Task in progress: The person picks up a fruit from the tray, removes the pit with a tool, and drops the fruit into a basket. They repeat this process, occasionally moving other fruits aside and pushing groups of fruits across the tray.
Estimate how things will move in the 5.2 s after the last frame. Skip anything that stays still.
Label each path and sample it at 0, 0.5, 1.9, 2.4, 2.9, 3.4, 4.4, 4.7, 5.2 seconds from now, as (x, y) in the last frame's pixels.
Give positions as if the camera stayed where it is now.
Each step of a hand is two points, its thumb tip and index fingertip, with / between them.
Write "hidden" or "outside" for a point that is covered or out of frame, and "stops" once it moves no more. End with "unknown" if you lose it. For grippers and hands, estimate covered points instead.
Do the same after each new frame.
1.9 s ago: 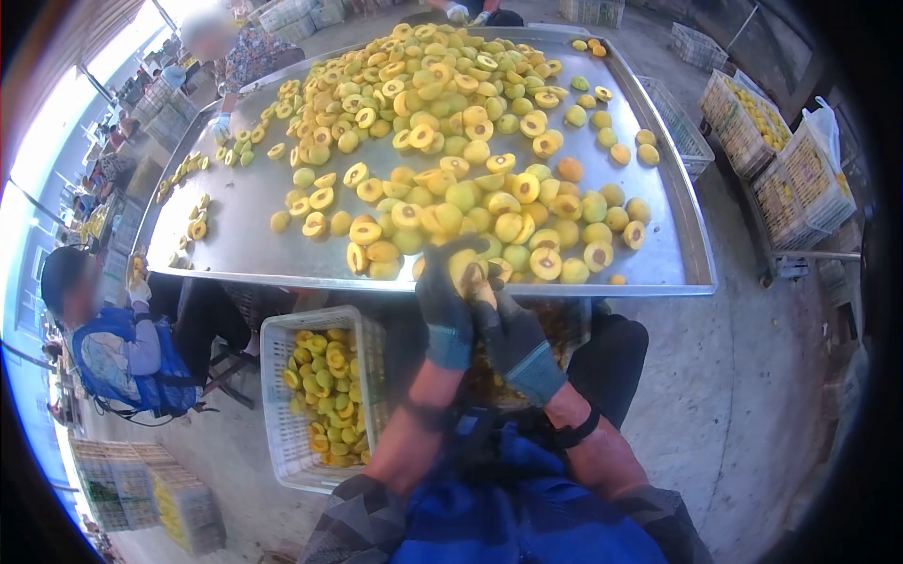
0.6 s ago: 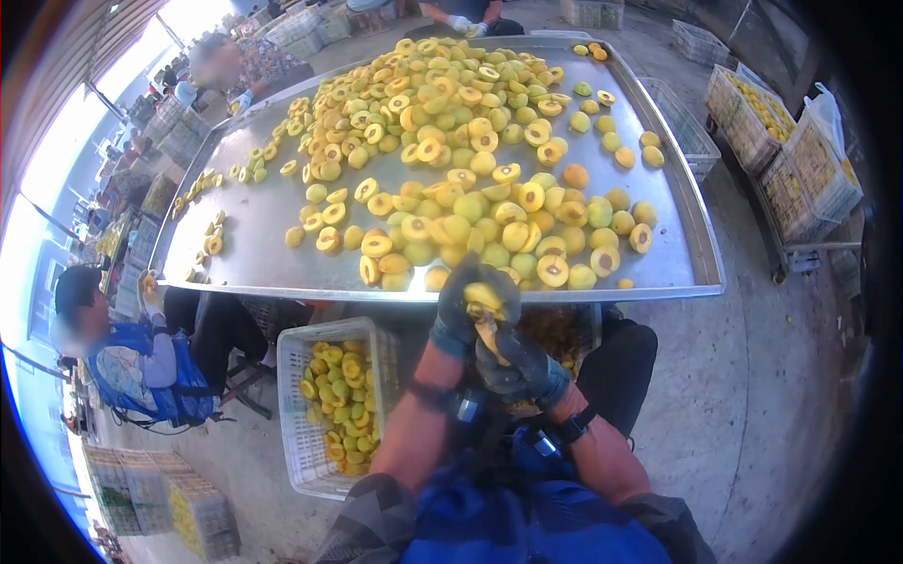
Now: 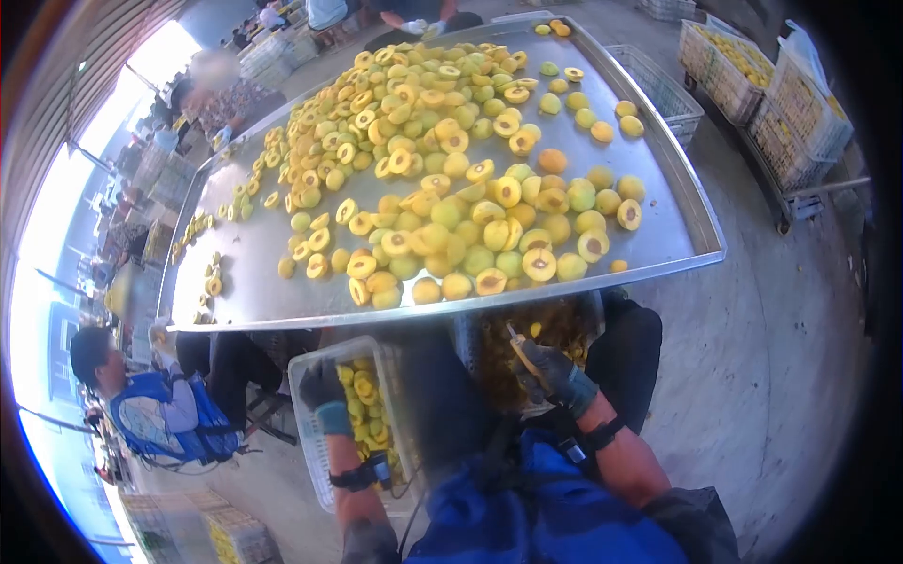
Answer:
pitting knife with wooden handle: (522, 351) (541, 344) (493, 315) (497, 322) (499, 321) (489, 331) (527, 357) (521, 352) (516, 342)
yellow peach half: (491, 281) (491, 280) (462, 302) (474, 304) (469, 303) (470, 309) (488, 326) (408, 341) hidden
left hand: (334, 360)/(330, 354) (490, 280)/(467, 279) (474, 293)/(469, 277) (453, 284)/(474, 280) (438, 284)/(475, 278) (448, 287)/(469, 280) (501, 314)/(491, 303) (421, 347)/(414, 326) (399, 318)/(381, 303)
right hand: (520, 343)/(515, 370) (547, 340)/(533, 358) (496, 329)/(491, 316) (495, 330)/(500, 317) (495, 335)/(494, 337) (486, 352)/(481, 346) (535, 351)/(525, 383) (524, 350)/(526, 379) (514, 347)/(515, 366)

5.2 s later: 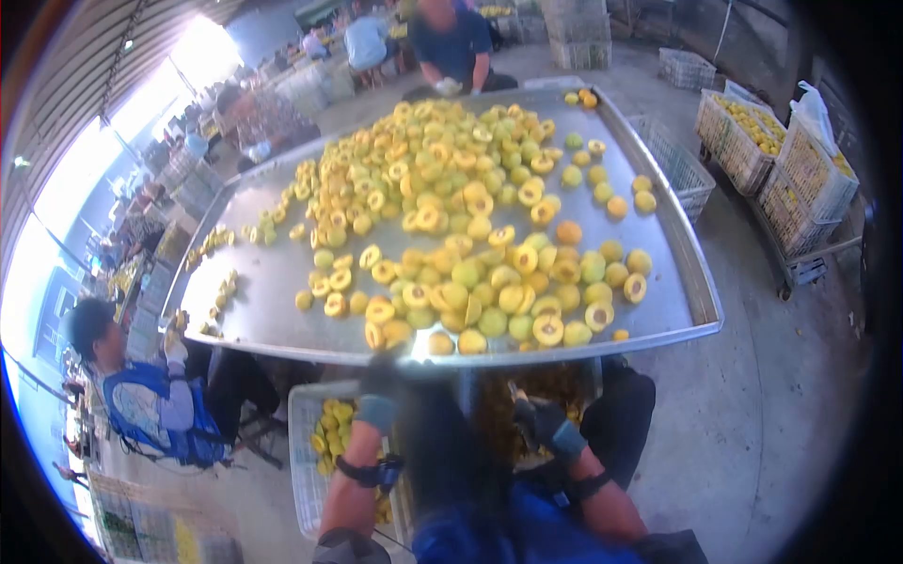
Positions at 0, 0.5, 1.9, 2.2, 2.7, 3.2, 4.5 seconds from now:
pitting knife with wooden handle: (519, 398) (528, 396) (524, 384) (524, 384) (519, 382) (507, 395) (520, 422)
orange-yellow peach half: (440, 344) (441, 334) (515, 368) (509, 367) (509, 367) (499, 372) (515, 393)
left hand: (412, 365)/(396, 348) (449, 339)/(433, 326) (516, 373)/(508, 345) (505, 361)/(508, 347) (480, 348)/(512, 347) (473, 350)/(502, 354) (492, 355)/(521, 370)
right hand: (517, 402)/(515, 420) (523, 399)/(520, 416) (519, 390)/(522, 401) (519, 390)/(524, 399) (512, 389)/(517, 395) (499, 413)/(498, 394) (533, 409)/(531, 436)

